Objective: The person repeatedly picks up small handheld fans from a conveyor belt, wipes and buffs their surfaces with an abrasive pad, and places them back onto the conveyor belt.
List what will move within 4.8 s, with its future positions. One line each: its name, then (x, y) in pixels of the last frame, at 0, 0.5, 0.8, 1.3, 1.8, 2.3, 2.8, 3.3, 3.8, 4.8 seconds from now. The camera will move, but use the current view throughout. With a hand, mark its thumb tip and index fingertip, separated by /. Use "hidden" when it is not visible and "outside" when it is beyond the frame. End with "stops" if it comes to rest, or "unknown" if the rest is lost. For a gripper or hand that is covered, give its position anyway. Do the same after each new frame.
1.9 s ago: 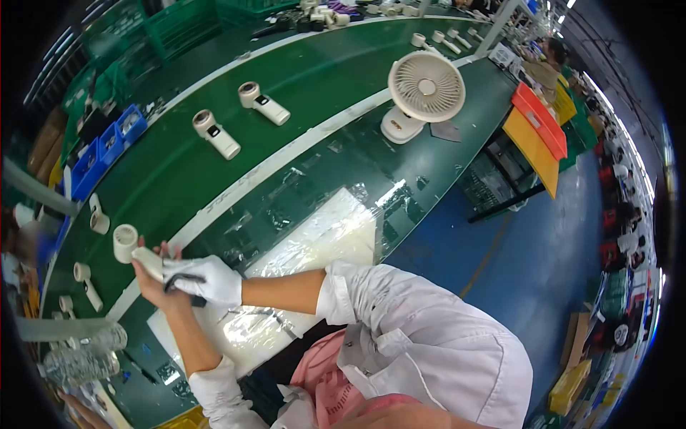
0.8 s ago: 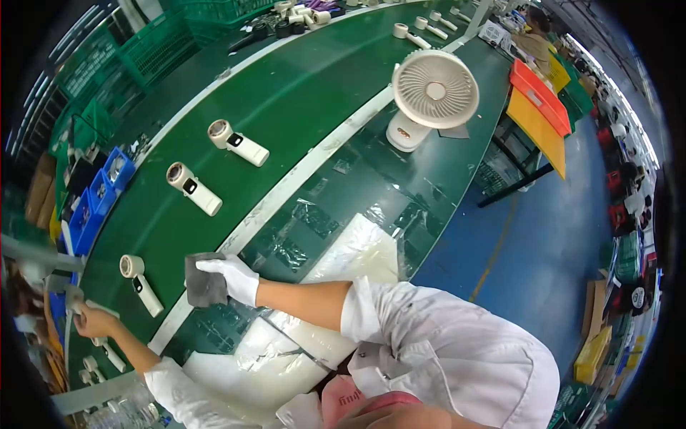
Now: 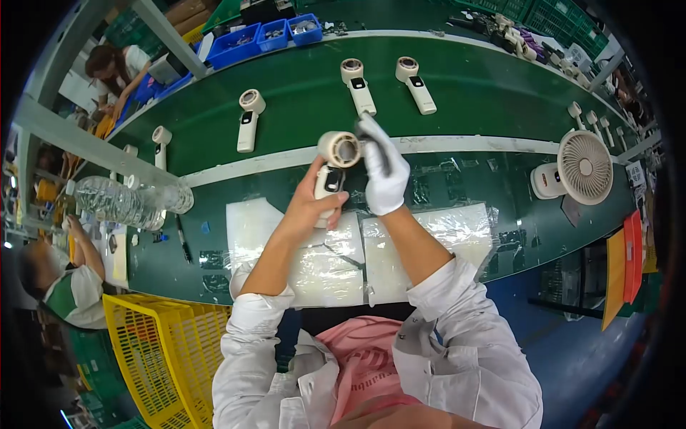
gray abrasive pad: (374, 145) (322, 162) (357, 166) (339, 158) (360, 157) (323, 160) (337, 148) (365, 147) (365, 150) (374, 136)
white handheld fan: (333, 174) (326, 166) (320, 169) (328, 178) (340, 167) (322, 162) (324, 158) (298, 164) (285, 162) (195, 131)
white handheld fan: (358, 86) (358, 86) (358, 86) (358, 86) (358, 86) (358, 86) (358, 86) (358, 86) (358, 86) (276, 94)
left hand: (345, 197)/(329, 153) (334, 196)/(330, 175) (334, 194)/(314, 147) (339, 195)/(326, 158) (337, 193)/(319, 148) (329, 192)/(307, 152) (326, 181)/(309, 149) (262, 171)/(316, 156) (285, 177)/(305, 151) (290, 111)/(281, 102)
right hand: (364, 144)/(365, 124) (322, 182)/(311, 171) (375, 151)/(357, 150) (336, 176)/(329, 164) (366, 143)/(349, 137) (325, 174)/(313, 157) (336, 169)/(326, 155) (366, 143)/(364, 134) (366, 143)/(363, 139) (389, 124)/(384, 113)

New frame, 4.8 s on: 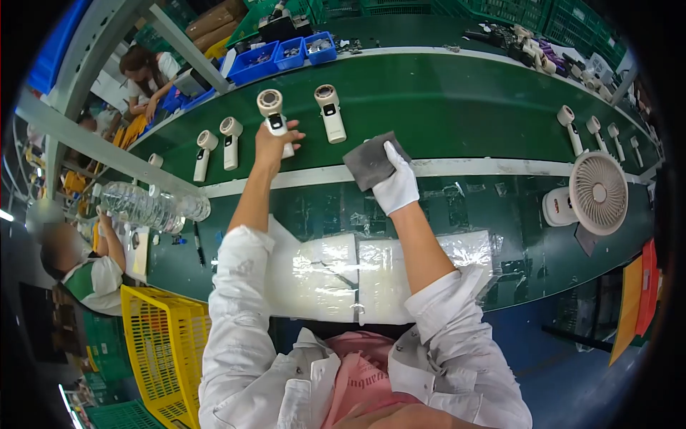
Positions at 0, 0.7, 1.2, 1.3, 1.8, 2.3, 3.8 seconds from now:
gray abrasive pad: (372, 161) (336, 171) (346, 189) (371, 172) (344, 175) (353, 187) (297, 224)
white handheld fan: (277, 121) (312, 202) (303, 192) (306, 192) (310, 204) (278, 195) (207, 162)
left hand: (297, 134)/(289, 124) (346, 221)/(334, 177) (330, 216)/(313, 165) (333, 215)/(315, 167) (335, 220)/(323, 176) (331, 209)/(306, 169) (239, 156)/(215, 156)
right hand: (387, 148)/(384, 137) (341, 187)/(331, 164) (354, 182)/(340, 175) (386, 158)/(374, 147) (337, 179)/(332, 165) (359, 167)/(346, 162) (297, 214)/(293, 206)

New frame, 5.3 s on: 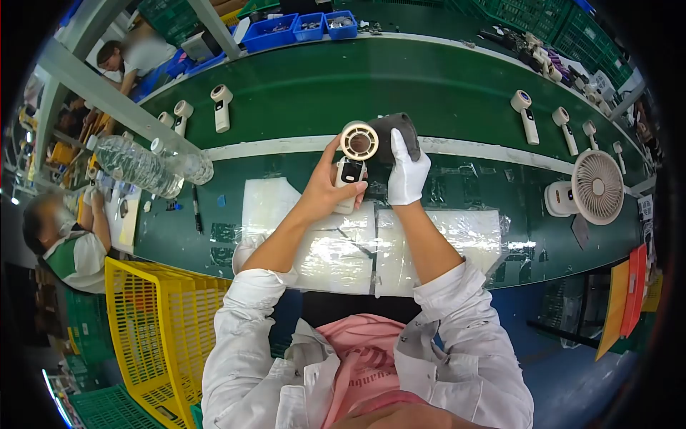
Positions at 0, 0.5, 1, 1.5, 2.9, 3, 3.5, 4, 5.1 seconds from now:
gray abrasive pad: (392, 137) (377, 143) (357, 172) (394, 143) (382, 139) (375, 140) (385, 137) (390, 136) (392, 132)
white handheld fan: (353, 166) (357, 171) (347, 155) (324, 153) (251, 92) stops
white handheld fan: (525, 116) (525, 116) (525, 116) (525, 116) (525, 116) (525, 116) (525, 116) (525, 116) (484, 101)
left hand: (365, 186)/(349, 134) (366, 188)/(349, 140) (354, 181)/(331, 128) (331, 153)/(329, 146) (411, 176)/(401, 177) (409, 189)/(403, 185) (419, 189)/(409, 193) (424, 185)/(410, 196) (470, 104)/(441, 98)
right hand: (395, 133)/(390, 134) (373, 146)/(376, 126) (360, 166)/(347, 165) (416, 133)/(404, 121) (401, 142)/(379, 140) (400, 130)/(380, 125) (392, 131)/(395, 114) (395, 133)/(394, 118) (401, 130)/(398, 122)

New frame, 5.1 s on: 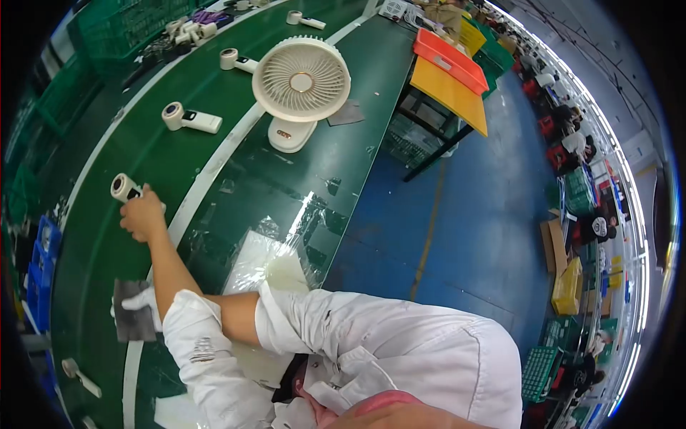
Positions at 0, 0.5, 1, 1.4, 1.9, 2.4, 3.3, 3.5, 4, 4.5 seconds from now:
gray abrasive pad: (133, 310) (130, 305) (138, 314) (136, 310) (134, 348) (138, 367) (139, 294) (131, 306) (129, 342) (139, 324)
white handheld fan: (134, 194) (125, 218) (127, 375) (139, 382) (159, 376) (162, 378) (144, 379) stops
left hand: (145, 185)/(129, 213) (132, 206)/(133, 203) (136, 366)/(113, 357) (152, 375)/(123, 362) (172, 364)/(150, 353) (171, 364)/(144, 350) (164, 379)/(128, 349) (170, 377)/(136, 345) (164, 376)/(134, 346) (163, 381)/(132, 348)
right hand: (133, 301)/(126, 297) (115, 295)/(109, 290) (130, 309)/(123, 304) (129, 305)/(124, 299) (136, 352)/(118, 344) (146, 373)/(132, 367) (133, 280)/(125, 274) (128, 297)/(120, 293) (139, 352)/(121, 344) (137, 318)/(123, 318)

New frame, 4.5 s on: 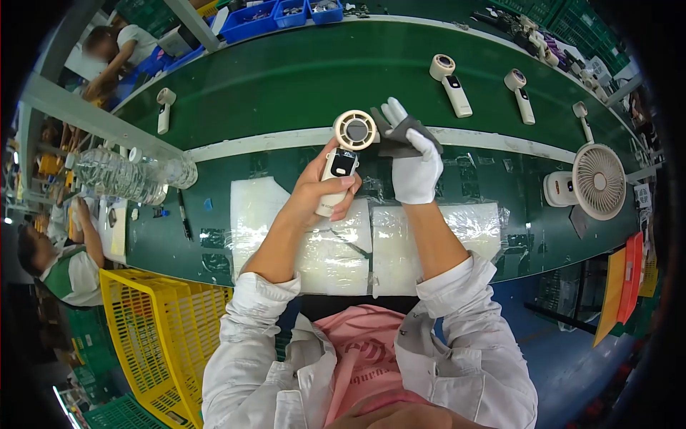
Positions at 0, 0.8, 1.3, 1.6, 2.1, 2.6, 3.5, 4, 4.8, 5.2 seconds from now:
gray abrasive pad: (402, 137) (379, 136) (370, 147) (349, 151) (354, 148) (312, 185) (332, 172) (371, 144) (404, 123) (368, 137)
white handheld fan: (344, 161) (330, 168) (311, 146) (299, 140) (284, 143) (232, 148) (209, 96) stops
white handheld fan: (450, 85) (450, 85) (450, 85) (450, 85) (450, 85) (450, 85) (450, 85) (450, 85) (333, 131) (351, 163)
left hand: (352, 182)/(348, 135) (352, 186)/(343, 132) (349, 167)/(322, 125) (324, 137)/(302, 117) (300, 136)/(305, 118) (253, 126)/(257, 127) (232, 123)/(244, 122) (323, 104)/(314, 105) (336, 133)/(328, 106) (366, 183)/(342, 131)
right hand: (413, 134)/(392, 117) (371, 133)/(361, 122) (379, 129)/(365, 120) (336, 154)/(335, 139) (356, 142)/(343, 131) (316, 180)/(308, 174) (342, 156)/(332, 150) (388, 134)/(381, 128) (422, 116)/(416, 111) (364, 151)/(360, 124)

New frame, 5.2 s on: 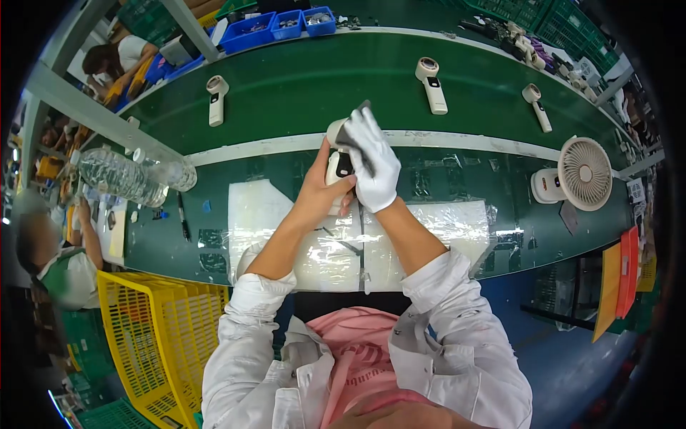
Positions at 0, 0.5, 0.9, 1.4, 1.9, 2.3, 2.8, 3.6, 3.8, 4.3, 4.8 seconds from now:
gray abrasive pad: (356, 137) (335, 167) (389, 136) (368, 134) (368, 137) (307, 174) (349, 145) (314, 179) (330, 167) (334, 162) (368, 140)
white handheld fan: (341, 163) (316, 145) (331, 146) (341, 159) (320, 135) (283, 130) (287, 138) (244, 132) (240, 122) (226, 99) (226, 99)
white handheld fan: (432, 85) (432, 85) (432, 85) (432, 85) (432, 85) (432, 85) (432, 85) (432, 85) (432, 85) (432, 85) (356, 75)
left hand: (354, 180)/(332, 134) (332, 172)/(305, 127) (346, 179)/(324, 130) (347, 189)/(337, 139) (339, 160)/(313, 130) (282, 142)/(284, 123) (303, 137)/(302, 121) (274, 130)/(245, 123) (256, 128)/(242, 115) (235, 124)/(224, 130) (349, 89)/(329, 92)
right hand: (352, 151)/(348, 125) (339, 171)/(324, 161) (406, 128)/(395, 114) (361, 134)/(354, 122) (373, 132)/(364, 121) (308, 177)/(298, 149) (347, 144)/(342, 132) (321, 170)/(316, 163) (337, 155)/(332, 153) (342, 149)/(334, 149) (384, 134)/(378, 123)

